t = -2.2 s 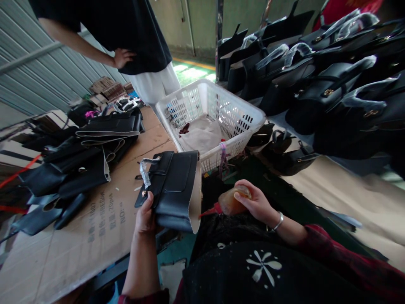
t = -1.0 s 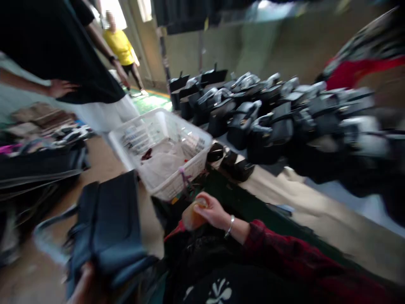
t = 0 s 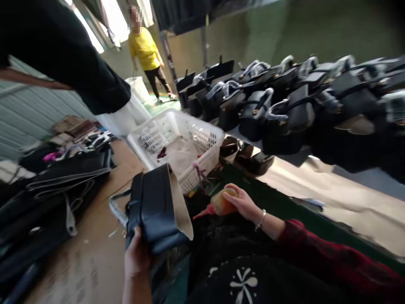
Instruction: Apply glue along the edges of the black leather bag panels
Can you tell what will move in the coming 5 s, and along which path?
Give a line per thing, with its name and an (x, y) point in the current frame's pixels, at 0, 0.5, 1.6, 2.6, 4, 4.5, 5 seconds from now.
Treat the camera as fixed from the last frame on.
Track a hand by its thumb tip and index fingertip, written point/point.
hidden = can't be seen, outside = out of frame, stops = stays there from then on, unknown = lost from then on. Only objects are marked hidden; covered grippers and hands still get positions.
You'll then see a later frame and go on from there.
black leather bag body: (157, 209) (158, 210) (160, 210) (144, 229) hidden (150, 215) (146, 221)
glue bottle with red nozzle: (223, 203) (221, 201) (219, 214) (199, 222) hidden (230, 197) (222, 197)
left hand: (139, 226)/(144, 219) (141, 226)/(147, 220) (143, 226)/(148, 218) (139, 239)/(144, 229) unknown
right hand: (222, 193)/(224, 191) (220, 193)/(223, 190) (216, 203)/(219, 201) (202, 207)/(196, 212) unknown

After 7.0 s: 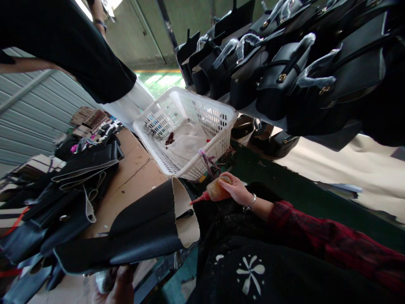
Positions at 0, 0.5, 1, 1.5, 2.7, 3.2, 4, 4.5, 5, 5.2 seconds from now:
black leather bag body: (146, 226) (146, 227) (147, 228) (147, 227) hidden hidden (165, 250) (171, 268) (187, 278) (186, 274)
glue bottle with red nozzle: (219, 189) (223, 198) (224, 195) (224, 199) (218, 190) (218, 192) (226, 220) (229, 220) (228, 233) (229, 233)
right hand: (217, 181)/(220, 180) (221, 191)/(224, 187) (223, 189)/(225, 185) (223, 192)/(225, 187) (219, 184)/(222, 181) (218, 184)/(219, 182) (220, 211)/(211, 210) (221, 209)/(214, 212) (222, 214)/(214, 223) (223, 212)/(214, 220)

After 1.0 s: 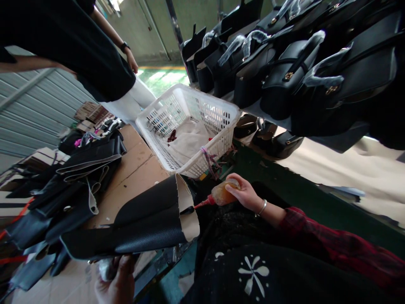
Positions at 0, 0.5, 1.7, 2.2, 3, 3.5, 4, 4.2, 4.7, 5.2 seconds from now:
black leather bag body: (148, 221) (147, 220) hidden hidden (165, 242) (170, 259) (185, 269) (185, 265) (157, 262) (154, 214)
glue bottle with red nozzle: (224, 193) (224, 196) (218, 187) (218, 189) (225, 215) (228, 216) (227, 228) (228, 228) (223, 223) (241, 188)
right hand: (224, 186)/(226, 182) (224, 189)/(226, 184) (220, 181)/(222, 178) (219, 181)/(220, 179) (220, 207)/(211, 206) (221, 205)/(214, 208) (222, 210)/(213, 218) (223, 208)/(214, 216) (221, 206)/(210, 215) (249, 177)/(240, 177)

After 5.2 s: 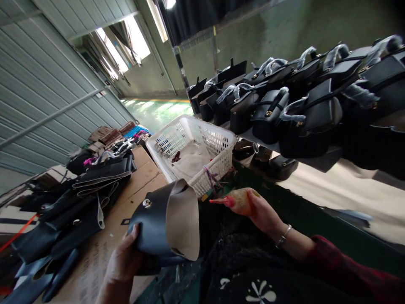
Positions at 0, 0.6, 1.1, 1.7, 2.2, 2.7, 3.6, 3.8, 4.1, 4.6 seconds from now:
black leather bag body: (163, 223) (172, 222) (174, 218) (171, 222) (148, 223) (153, 229) (154, 230) (155, 231) stops
glue bottle with red nozzle: (240, 201) (229, 186) (216, 172) (230, 179) (240, 183) (225, 184) (220, 185) (220, 186) (225, 192) (220, 188)
left hand: (148, 224)/(151, 223) (150, 226)/(162, 215) (156, 217)/(167, 212) (153, 228)/(156, 223) (130, 209)/(131, 191) (134, 214)/(139, 201) (136, 210)/(139, 203) (138, 210)/(140, 204) (140, 211)/(142, 206) (139, 215)/(142, 209)
right hand: (246, 190)/(240, 192) (231, 183)/(233, 179) (218, 170)/(221, 167) (234, 174)/(236, 171) (244, 178)/(244, 175) (228, 180)/(230, 176) (221, 179)/(223, 176) (221, 181)/(224, 179) (225, 185)/(227, 183) (221, 183)/(223, 181)

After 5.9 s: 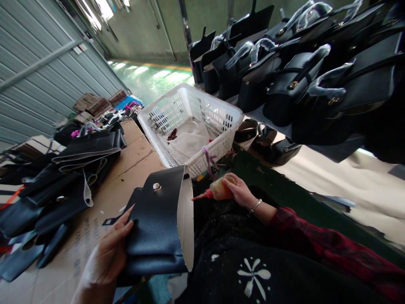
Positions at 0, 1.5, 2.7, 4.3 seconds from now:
black leather bag body: (157, 222) (165, 219) (167, 215) (169, 208)
glue bottle with red nozzle: (222, 188) (224, 182) (227, 200) (229, 210)
left hand: (137, 220)/(141, 203) (148, 224)/(151, 211) (151, 222)/(151, 210) (152, 220)/(153, 207)
right hand: (223, 179)/(225, 180) (226, 176)/(228, 174) (228, 194)/(229, 190) (230, 201)/(230, 197)

